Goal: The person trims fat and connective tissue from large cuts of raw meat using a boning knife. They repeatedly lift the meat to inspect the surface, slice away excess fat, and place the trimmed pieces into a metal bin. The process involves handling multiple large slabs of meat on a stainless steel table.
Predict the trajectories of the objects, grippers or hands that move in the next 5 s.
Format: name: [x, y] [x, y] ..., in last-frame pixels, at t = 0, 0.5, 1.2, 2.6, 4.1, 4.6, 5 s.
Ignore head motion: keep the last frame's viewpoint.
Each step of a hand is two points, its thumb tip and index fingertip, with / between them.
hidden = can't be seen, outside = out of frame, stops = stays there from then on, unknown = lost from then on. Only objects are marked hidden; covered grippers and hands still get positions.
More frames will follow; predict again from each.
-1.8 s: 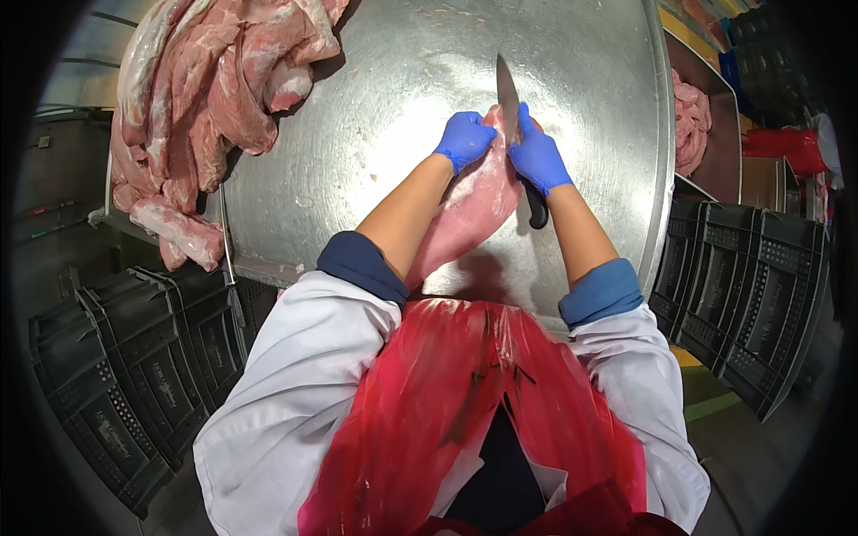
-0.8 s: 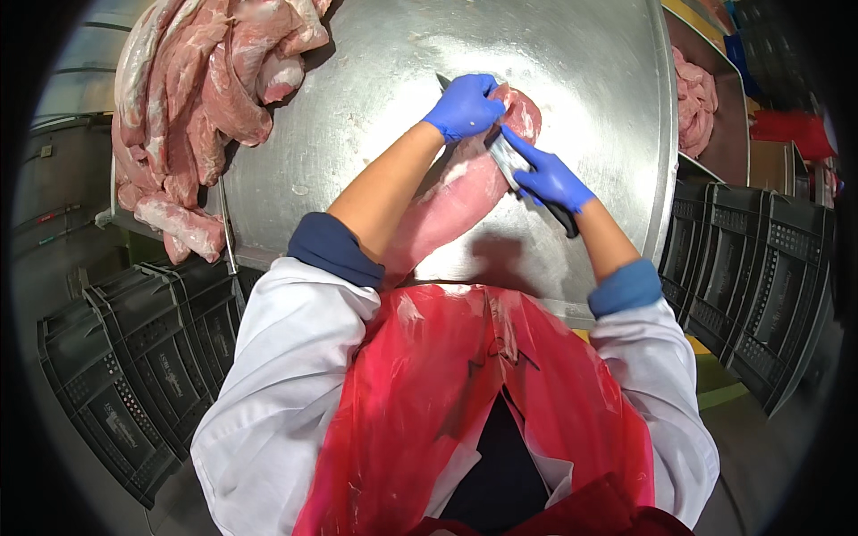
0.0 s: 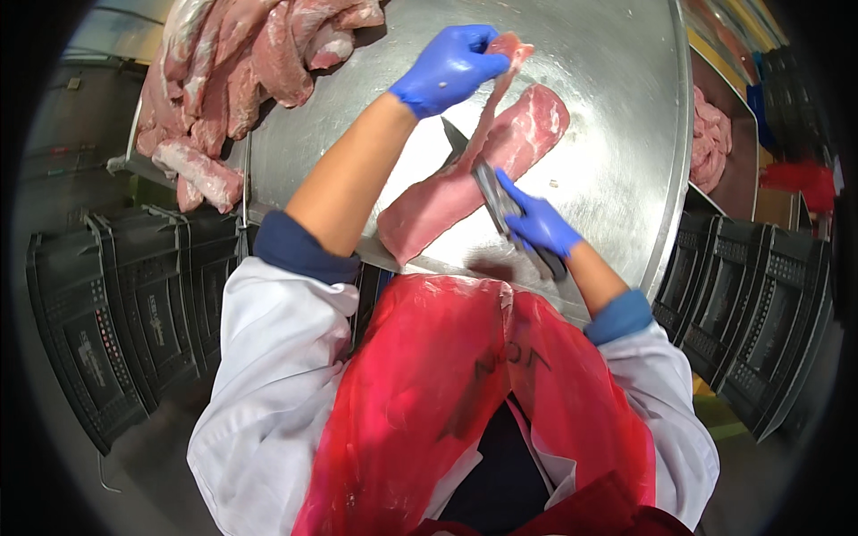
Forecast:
black-handled knife: [500, 204] [477, 236] [508, 224] [602, 220] [602, 226] [582, 154] [573, 59]
lean pink pork loin: [472, 177] [470, 170] [483, 176] [735, 112] hidden hidden hidden
pork loin with white fat cap: hidden hidden hidden outside [526, 89] [536, 97] [538, 92]
thin strip of meat trimming: [492, 105] [236, 255] [294, 288] hidden hidden hidden hidden
left hand: [506, 66]/[503, 66] [143, 313]/[131, 265] [429, 199]/[420, 167] outside [506, 84]/[482, 61] [528, 83]/[517, 44] [532, 90]/[527, 53]
right hand: [508, 215]/[500, 170] [495, 248]/[473, 206] [522, 241]/[510, 199] [593, 241]/[617, 213] [591, 246]/[618, 223] [575, 166]/[597, 140] [567, 62]/[588, 42]

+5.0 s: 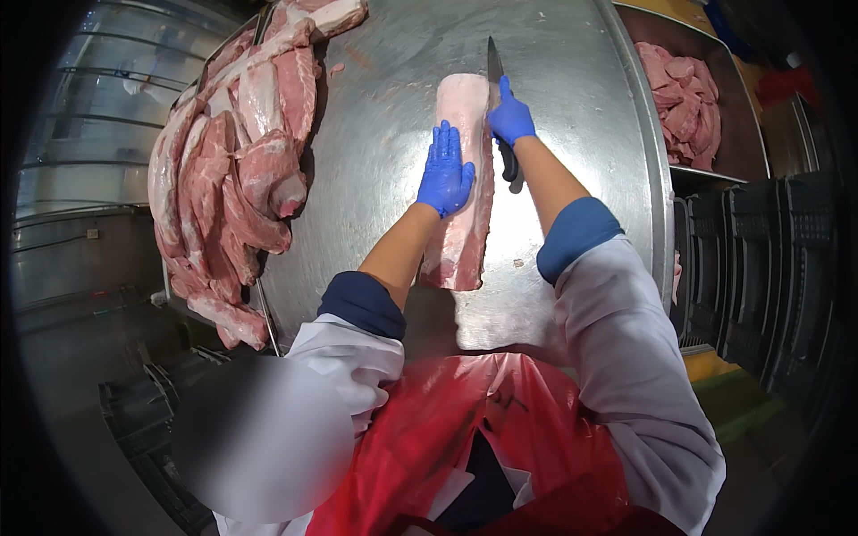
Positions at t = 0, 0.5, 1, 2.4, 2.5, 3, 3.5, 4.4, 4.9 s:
black-handled knife: [500, 107] [500, 147] [494, 199] [637, 321] [631, 297] [512, 205] [482, 323] [395, 369] [469, 182]
pork loin with white fat cap: [460, 184] [462, 181] [458, 185] [462, 253] [463, 261] [454, 262] [453, 288] [448, 290] [459, 276]
long reddish strip of meat: hidden hidden hidden hidden hidden hidden [433, 236] [243, 416] [342, 387]
left hand: [469, 166]/[450, 128] [472, 162]/[454, 124] [463, 204]/[457, 166] [444, 221]/[431, 196] [482, 206]/[458, 178] [489, 187]/[477, 181] [438, 200]/[452, 189] [163, 508]/[141, 476] [327, 405]/[311, 405]
right hand: [494, 115]/[507, 78] [492, 147]/[501, 111] [489, 191]/[495, 148] [628, 347]/[652, 306] [626, 321]/[649, 279] [509, 228]/[517, 184] [477, 322]/[460, 279] [402, 371]/[379, 349] [485, 191]/[458, 156]

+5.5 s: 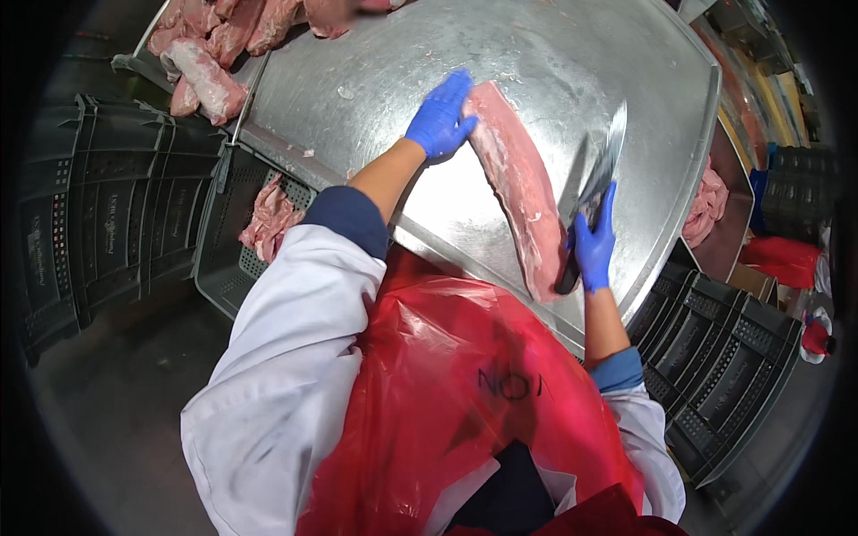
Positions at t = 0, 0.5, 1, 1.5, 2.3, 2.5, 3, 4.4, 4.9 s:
black-handled knife: [595, 192] [517, 111] [526, 135] [506, 152] [551, 296] [597, 260] [523, 149] [542, 208] [575, 226]
pork loin with white fat cap: [523, 188] [505, 185] [505, 185] [505, 185] [505, 185] [547, 224] [547, 219] [530, 172] [536, 148]
pale fatty strip of meat: hidden hidden hidden hidden hidden hidden [511, 165] [491, 148] [485, 144]
left hand: [465, 112]/[458, 79] [352, 130]/[354, 111] [335, 158]/[341, 142] [323, 160]/[333, 148] [452, 142]/[446, 146] [528, 169]/[515, 173] [503, 159]/[503, 165] [470, 115]/[471, 115] [454, 115]/[447, 117]
right hand: [577, 211]/[608, 179] [537, 130]/[511, 90] [543, 148]/[515, 113] [536, 181]/[511, 138] [553, 324]/[570, 285] [584, 290]/[610, 256] [541, 193]/[534, 147] [552, 220]/[539, 183] [585, 264]/[581, 223]

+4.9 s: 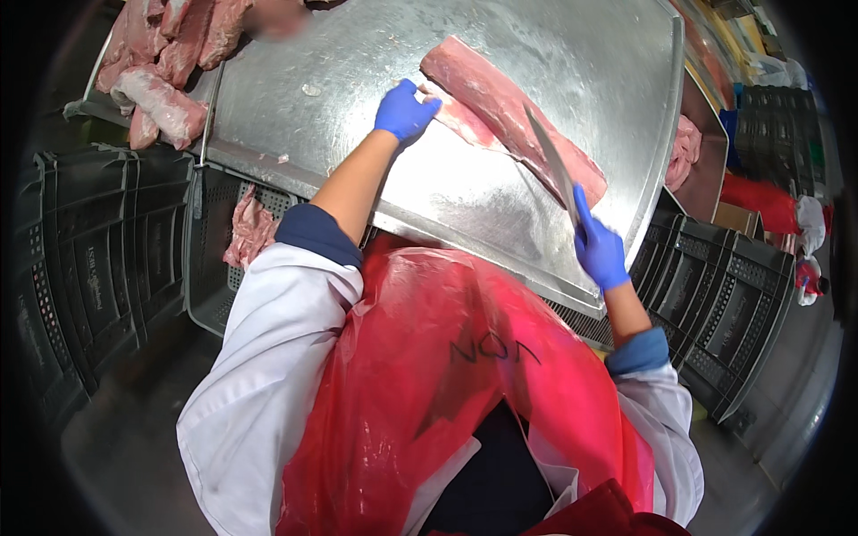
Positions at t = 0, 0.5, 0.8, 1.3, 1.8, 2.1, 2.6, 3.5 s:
black-handled knife: [566, 190] [464, 96] [515, 132] [491, 89] [522, 135] [514, 126] [530, 127] [504, 162]
pork loin with white fat cap: [516, 118] [508, 107] [516, 123] [516, 123] [510, 131] [507, 131] [495, 128] [495, 136]
pale fatty strip of meat: [463, 121] [468, 121] [469, 125] [483, 130] [480, 142] [487, 136] [456, 137] [579, 135]
left hand: [427, 95]/[419, 98] [435, 87]/[447, 94] [425, 64]/[436, 75] [466, 128]/[455, 114] [459, 120]/[458, 123] [462, 105]/[462, 108] [418, 111]/[415, 115] outside
right hand: [580, 226]/[572, 187] [497, 119]/[469, 89] [554, 153]/[522, 125] [523, 124]/[502, 85] [540, 148]/[505, 123] [544, 136]/[500, 120] [546, 130]/[508, 122] [561, 170]/[516, 153]

